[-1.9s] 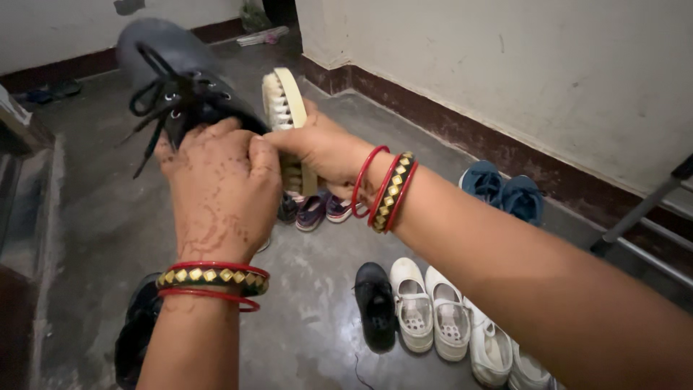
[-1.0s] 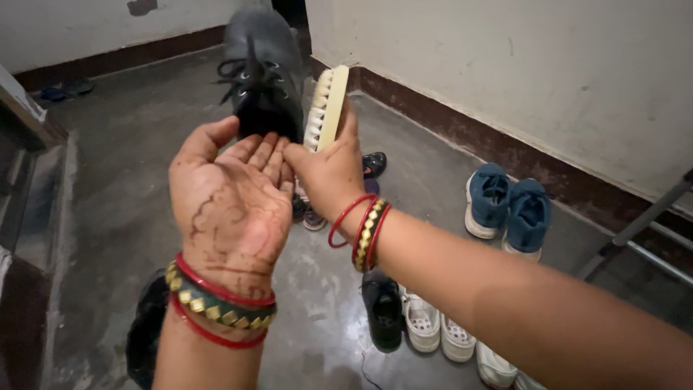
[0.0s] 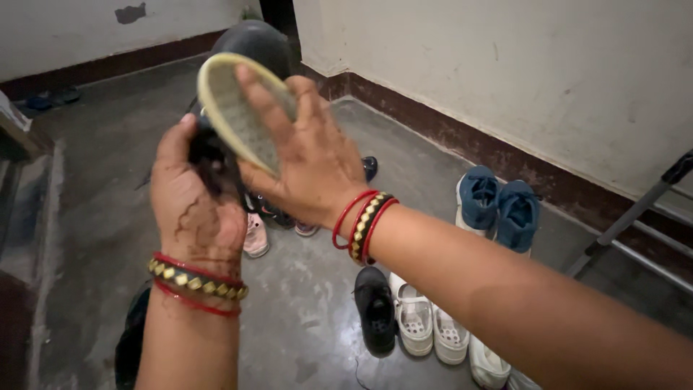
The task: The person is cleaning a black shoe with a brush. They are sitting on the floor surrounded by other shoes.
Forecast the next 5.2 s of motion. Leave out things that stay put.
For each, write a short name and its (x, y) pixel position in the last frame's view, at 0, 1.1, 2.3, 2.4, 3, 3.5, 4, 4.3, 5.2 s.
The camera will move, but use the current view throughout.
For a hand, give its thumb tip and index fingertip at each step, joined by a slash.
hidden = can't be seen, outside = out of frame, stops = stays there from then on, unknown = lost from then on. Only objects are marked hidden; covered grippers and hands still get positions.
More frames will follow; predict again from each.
black lace-up shoe: (233, 65) (209, 159) (204, 165) (223, 147) (195, 129) (205, 163) (197, 172) (171, 209) (160, 199)
cream oval scrub brush: (249, 114) (294, 93) (231, 140) (287, 87) (298, 49) (284, 83) (278, 83) (196, 158) (191, 165)
left hand: (176, 118)/(194, 114) (211, 141)/(236, 143) (128, 143)/(182, 186) (143, 134)/(192, 186) (242, 132)/(260, 135) (277, 179)/(268, 169) (269, 185)/(259, 173) (281, 195)/(240, 166) (266, 183)/(262, 173)
right hand: (238, 164)/(243, 65) (269, 129)/(291, 67) (247, 183)/(246, 107) (278, 126)/(298, 63) (287, 92)/(300, 8) (261, 133)/(262, 56) (250, 139)/(258, 55) (224, 210)/(207, 120) (224, 219)/(200, 129)

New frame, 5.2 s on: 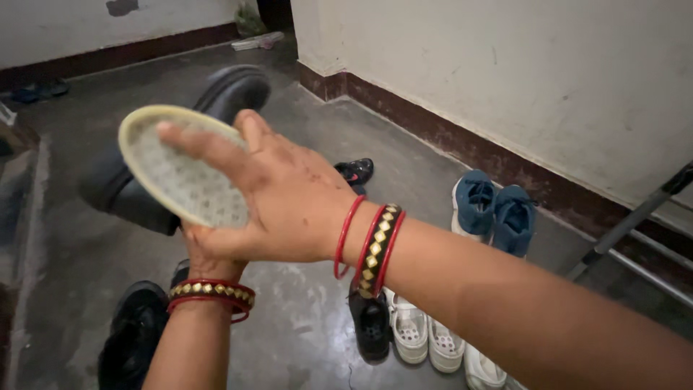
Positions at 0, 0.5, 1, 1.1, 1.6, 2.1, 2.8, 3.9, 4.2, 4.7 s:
black lace-up shoe: (152, 200) (156, 208) (228, 112) (134, 211) (211, 106) (215, 110) (176, 119) (179, 210) (198, 208) (202, 184)
cream oval scrub brush: (186, 168) (188, 163) (152, 201) (166, 132) (166, 171) (173, 178) (267, 104) (223, 120) (256, 98) (294, 114)
left hand: (263, 185)/(259, 175) (262, 180)/(255, 167) (251, 187)/(244, 173) (246, 184)/(236, 169) (258, 181)/(251, 173) (259, 193)/(246, 185) (244, 157)/(225, 136) (262, 189)/(248, 189) (265, 197)/(258, 195) (255, 195)/(257, 217)
right hand: (219, 224)/(197, 130) (212, 224)/(184, 122) (194, 260)/(138, 152) (196, 215)/(165, 96) (197, 233)/(163, 112) (204, 228)/(176, 122) (255, 100)/(284, 44) (221, 175)/(238, 88) (239, 157)/(260, 84) (257, 97)/(289, 68)

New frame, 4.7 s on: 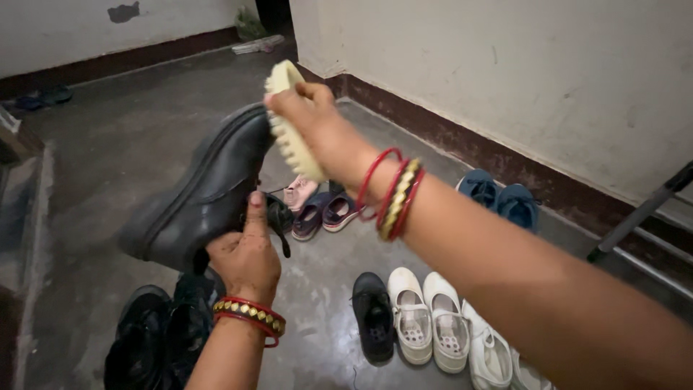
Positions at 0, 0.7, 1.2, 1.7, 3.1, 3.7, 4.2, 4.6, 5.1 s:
black lace-up shoe: (206, 190) (220, 162) (224, 169) (210, 162) (216, 163) (206, 161) (223, 166) (218, 127) (250, 122)
cream oval scrub brush: (295, 119) (296, 133) (306, 108) (306, 89) (267, 126) (258, 138) (261, 119) (217, 203) (238, 187)
left hand: (258, 199)/(260, 221) (246, 175)/(242, 159) (261, 189)/(253, 165) (256, 199)/(245, 161) (151, 155)/(217, 147) (171, 181)/(155, 132) (139, 149)/(224, 125) (133, 156)/(185, 136) (152, 154)/(224, 138)
right hand: (258, 103)/(289, 75) (280, 99)/(302, 109) (268, 122)/(295, 54) (277, 140)/(287, 58) (265, 179)/(263, 90) (269, 193)/(245, 101) (284, 176)/(254, 85) (256, 252)/(200, 168) (265, 236)/(221, 152)

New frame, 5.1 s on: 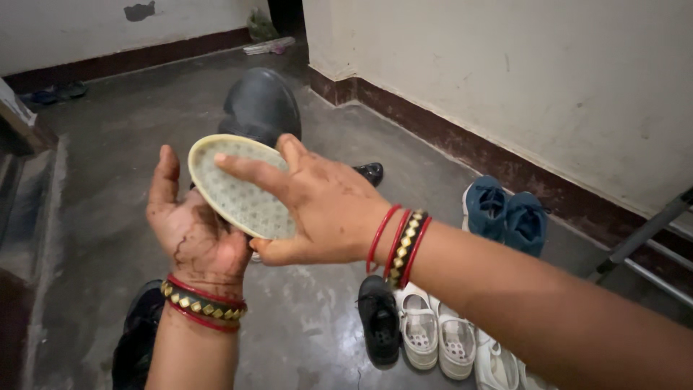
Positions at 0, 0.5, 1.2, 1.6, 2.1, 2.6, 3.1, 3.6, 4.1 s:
black lace-up shoe: (258, 121) (226, 161) (235, 166) (239, 165) (244, 184) (250, 183) (250, 184) (249, 179) (237, 142)
cream oval scrub brush: (245, 186) (266, 147) (278, 144) (296, 154) (276, 146) (291, 145) (296, 123) (299, 131) (304, 210)
left hand: (160, 152)/(232, 137) (189, 153)/(209, 125) (190, 147)/(227, 128) (181, 140)/(239, 136) (204, 149)/(257, 143) (224, 137)/(260, 141) (210, 137)/(248, 148) (215, 130)/(252, 143) (167, 142)/(223, 127)
right hand: (269, 236)/(229, 151) (273, 205)/(254, 115) (284, 202)/(264, 120) (297, 205)/(274, 128) (284, 199)/(261, 122) (295, 198)/(277, 122) (290, 178)/(280, 100) (293, 183)/(290, 103) (310, 244)/(285, 190)

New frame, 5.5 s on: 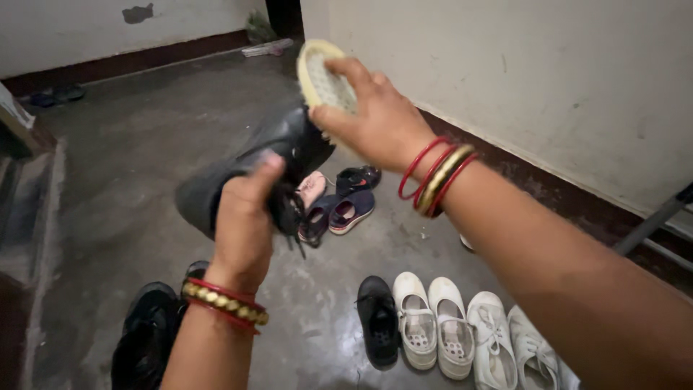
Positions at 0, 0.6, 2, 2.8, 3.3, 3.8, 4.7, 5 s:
black lace-up shoe: (254, 163) (212, 181) (276, 218) (289, 232) (255, 251) (240, 157) (319, 197) (304, 227)
cream oval scrub brush: (328, 89) (296, 117) (260, 135) (266, 147) (244, 188) (234, 199) (334, 105) (286, 150)
left hand: (267, 166)/(285, 164) (277, 201)/(271, 217) (228, 150)/(239, 152) (229, 136)/(253, 162) (173, 137)/(204, 171) (184, 145)/(213, 164) (279, 143)/(284, 176) (257, 153)/(264, 160)
right hand: (306, 126)/(316, 63) (276, 165)/(280, 96) (246, 156)/(267, 104) (260, 180)/(282, 119) (242, 221)/(256, 159) (229, 230)/(247, 167) (325, 87)/(316, 113) (279, 163)/(286, 128)

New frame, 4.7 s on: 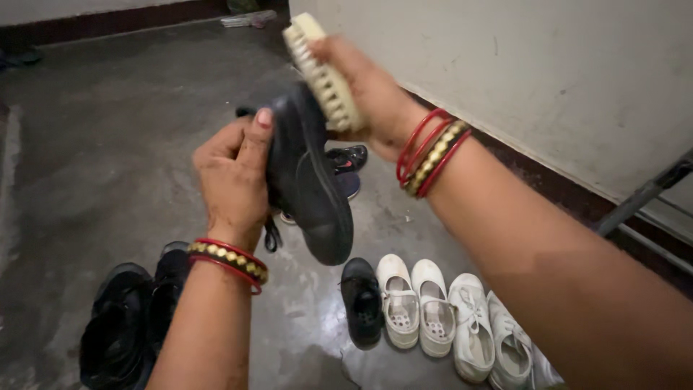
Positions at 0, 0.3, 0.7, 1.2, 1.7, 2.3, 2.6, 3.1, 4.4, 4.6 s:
black lace-up shoe: (305, 173) (288, 206) (228, 201) (225, 207) (252, 195) (190, 159) (223, 194) (229, 177) (277, 212) hidden
cream oval scrub brush: (323, 76) (270, 122) (239, 151) (236, 153) (246, 115) (228, 140) (216, 118) (260, 143) (276, 152) (254, 166)
left hand: (263, 113)/(268, 150) (237, 124)/(246, 133) (210, 132)/(227, 120) (212, 139)/(227, 125) (206, 133)/(213, 117) (142, 113)/(151, 86) (98, 120)/(126, 73) (91, 134)/(115, 78) (248, 165)/(266, 159) (223, 162)/(240, 146)
right hand: (314, 54)/(302, 84) (262, 136)/(270, 99) (244, 202)/(233, 118) (236, 206)/(237, 127) (240, 148)/(255, 111) (212, 192)/(223, 111) (213, 165)/(227, 104) (225, 147)/(218, 121) (270, 189)/(276, 140) (251, 210)/(246, 144)

